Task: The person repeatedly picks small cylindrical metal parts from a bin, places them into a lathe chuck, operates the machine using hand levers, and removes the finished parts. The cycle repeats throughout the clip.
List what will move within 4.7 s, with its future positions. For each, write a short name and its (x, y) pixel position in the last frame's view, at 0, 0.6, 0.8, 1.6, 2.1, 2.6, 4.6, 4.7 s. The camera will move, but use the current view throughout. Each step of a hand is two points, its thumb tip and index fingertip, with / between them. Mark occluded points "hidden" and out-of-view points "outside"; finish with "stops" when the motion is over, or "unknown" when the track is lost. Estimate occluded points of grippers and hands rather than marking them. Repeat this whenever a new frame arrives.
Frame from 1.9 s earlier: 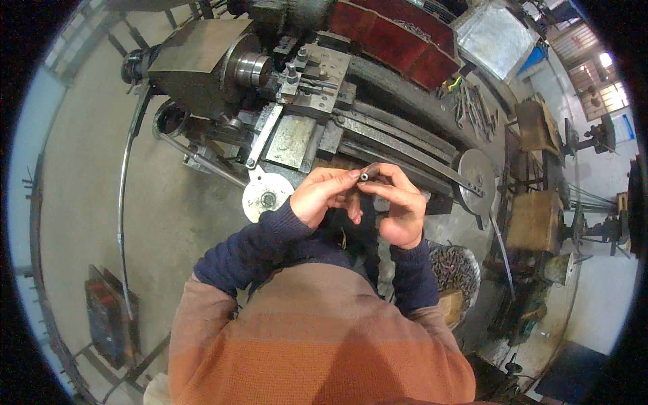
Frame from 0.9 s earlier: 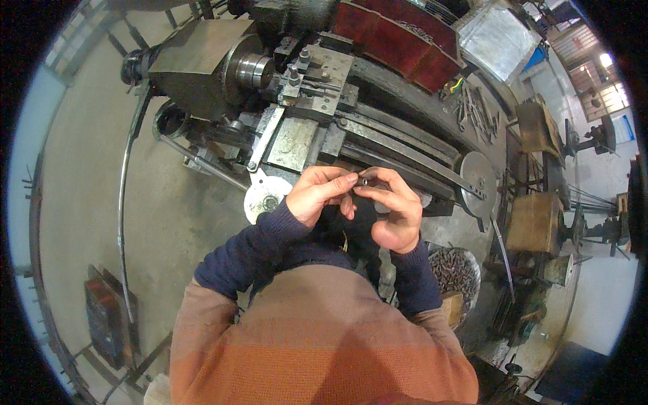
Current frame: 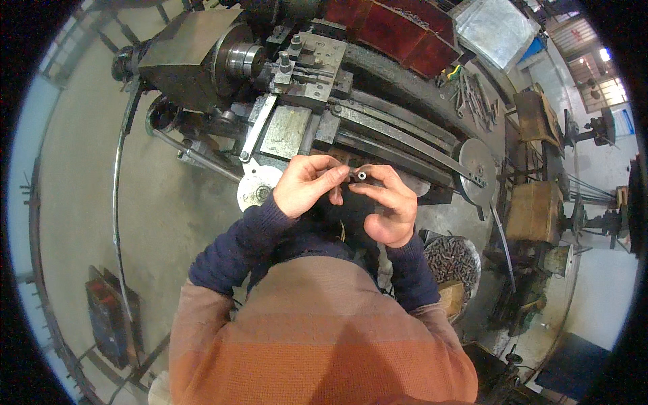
small cylindrical metal part: (360, 176) (348, 176) (346, 171) (320, 163) (282, 137) hidden hidden hidden
steel lever with grey disc: (504, 248) (504, 248) (504, 248) (504, 248) (504, 248) hidden (499, 234) (498, 232)
left hand: (343, 169)/(345, 181) (340, 169)/(341, 184) (332, 165)/(339, 185) (304, 157)/(320, 174) (275, 135)/(282, 141) (97, 207)/(94, 198) (170, 137)/(168, 138) (172, 135)/(170, 137)
right hand: (365, 216)/(357, 183) (365, 208)/(350, 182) (358, 206)/(343, 176) (337, 198)/(318, 168) (304, 165)/(285, 145) (276, 74)/(277, 69) (497, 242)/(504, 247) (497, 244)/(502, 249)

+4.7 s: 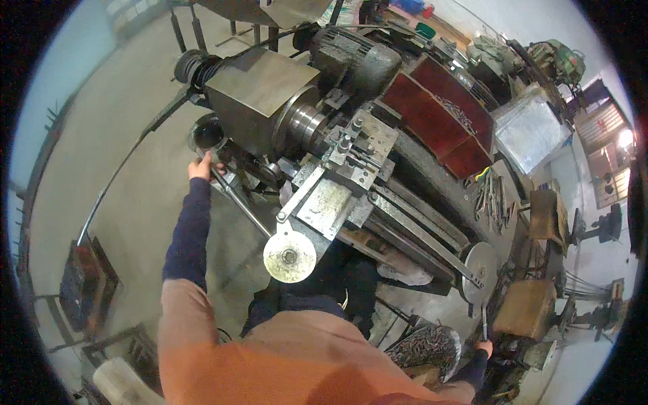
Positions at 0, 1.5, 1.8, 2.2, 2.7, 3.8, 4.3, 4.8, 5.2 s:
steel lever with grey disc: (485, 328) (490, 331) (484, 340) (481, 349) stops
left hand: (212, 156)/(209, 156) (218, 154)/(218, 156) (200, 162)/(197, 162) (232, 177)/(225, 174) (216, 178)/(213, 171) (190, 189)/(184, 181) (347, 222)/(347, 233) (349, 225)/(354, 238) (301, 201)/(308, 208)
right hand: (481, 338)/(485, 344) (485, 334)/(491, 337) (470, 343)/(487, 339) (459, 339)/(468, 333) (460, 225)/(466, 202) (336, 209)/(331, 187) (356, 265)/(353, 240) (362, 267)/(358, 240) (443, 176)/(450, 148)

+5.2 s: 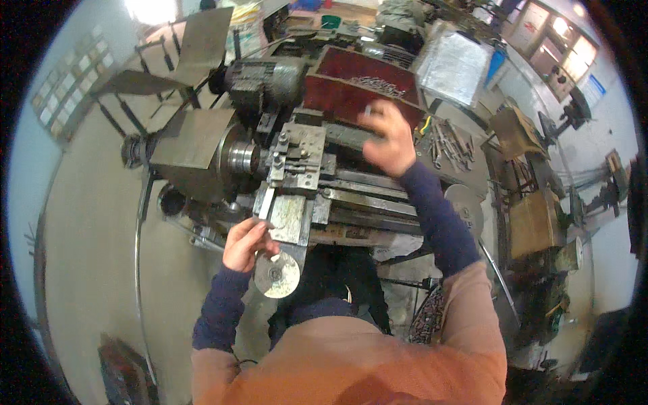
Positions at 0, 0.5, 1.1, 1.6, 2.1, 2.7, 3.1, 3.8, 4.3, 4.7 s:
small cylindrical metal part: hidden hidden hidden hidden (439, 277) (342, 257) (337, 252) (335, 250) (336, 252) (327, 254)
left hand: (261, 225)/(271, 227) (224, 224)/(221, 222) (224, 221)/(219, 215) (226, 220)/(220, 217) (260, 227)/(262, 221) (331, 247)/(342, 263) (325, 247)/(339, 262) (326, 249)/(342, 268) (329, 250)/(330, 261) (315, 246)/(329, 263)
right hand: (371, 147)/(363, 120) (455, 250)/(462, 233) (447, 335)/(449, 332) (444, 338)/(445, 334) (434, 304)/(436, 281) (359, 288)/(346, 263) (353, 282)/(340, 262) (354, 282)/(338, 259) (349, 280)/(335, 263) (347, 285)/(332, 261)

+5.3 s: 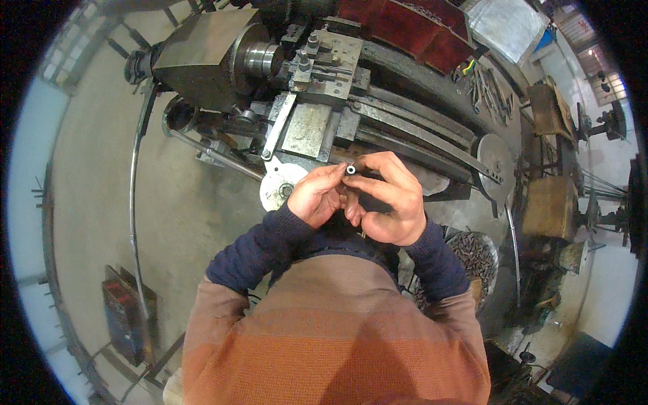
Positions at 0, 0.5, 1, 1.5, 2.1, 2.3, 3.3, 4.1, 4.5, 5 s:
small cylindrical metal part: (350, 170) (347, 167) (348, 163) (339, 156) hidden hidden hidden hidden hidden hidden
long steel chuck lever: (133, 170) (133, 170) (133, 170) (133, 170) (133, 170) (133, 170) (132, 187) stops
left hand: (336, 161)/(353, 184) (336, 161)/(353, 180) (336, 159)/(356, 185) (337, 162)/(335, 167) (200, 155)/(196, 136) (127, 201)/(122, 187) (140, 212)/(129, 206) (137, 210)/(130, 212) stops
right hand: (357, 201)/(357, 178) (357, 196)/(352, 175) (373, 204)/(354, 171) (357, 196)/(342, 169) (316, 97)/(296, 87) (301, 76)/(296, 66) (301, 72)/(298, 66) (304, 76)/(295, 69) (301, 78)/(298, 70) (297, 76)/(289, 69)

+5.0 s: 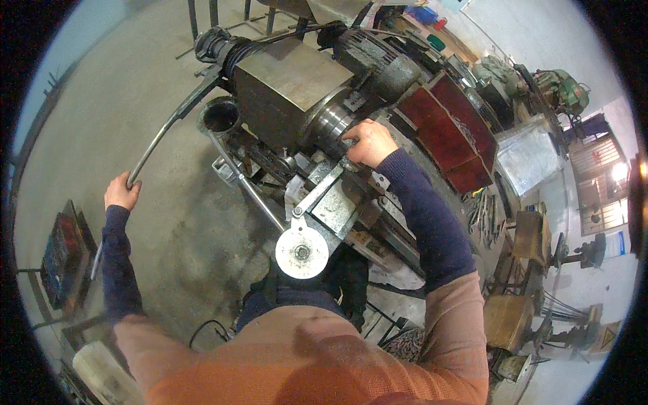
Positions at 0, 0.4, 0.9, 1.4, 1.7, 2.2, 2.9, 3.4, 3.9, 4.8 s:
small cylindrical metal part: hidden hidden hidden hidden hidden hidden (401, 253) (393, 256) (383, 258) (381, 271)
long steel chuck lever: (146, 155) (147, 162) (153, 167) (153, 168) (153, 166) (153, 167) (161, 161) stops
left hand: (137, 184)/(128, 181) (143, 188)/(133, 181) (150, 191)/(140, 187) (151, 192)/(140, 186) (151, 192)/(140, 186) (152, 195)/(141, 187) (387, 259)/(398, 240) (387, 265)/(397, 251) (378, 264)/(384, 255) (377, 278)/(382, 264)
right hand: (350, 151)/(346, 140) (351, 152)/(347, 141) (353, 153)/(346, 139) (353, 153)/(345, 139) (352, 153)/(346, 140) (382, 191)/(368, 164) (408, 280)/(401, 259) (401, 284)/(397, 264) (388, 286)/(382, 267) (411, 299)/(376, 281)

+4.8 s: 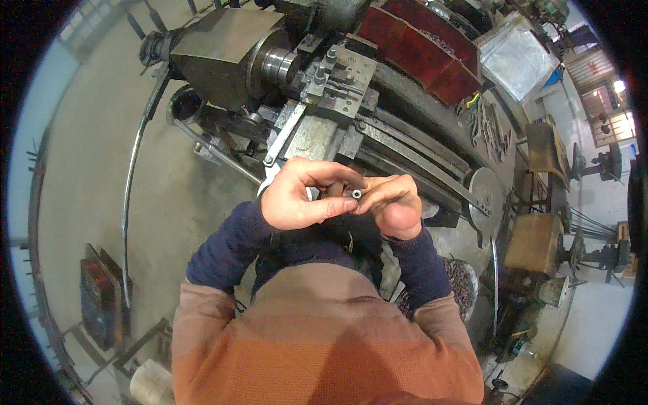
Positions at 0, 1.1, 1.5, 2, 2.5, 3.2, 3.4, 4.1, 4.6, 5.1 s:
small cylindrical metal part: (356, 194) (351, 189) (346, 179) (344, 175) (343, 177) (343, 180) (336, 179) (313, 178) (299, 159) hidden
left hand: (353, 204)/(358, 187) (352, 197)/(356, 185) (337, 181)/(346, 175) (328, 171)/(346, 186) (329, 173)/(345, 189) (338, 180)/(338, 184) (337, 183)/(332, 181) (307, 182)/(304, 174) (285, 166)/(283, 161) (128, 203)/(121, 201)
right hand: (398, 221)/(357, 209) (374, 220)/(357, 202) (367, 222)/(357, 190) (359, 219)/(347, 183) (360, 220)/(347, 185) (357, 218)/(346, 191) (352, 220)/(341, 194) (337, 201)/(322, 188) (320, 182)/(303, 164) (312, 86)/(310, 77)

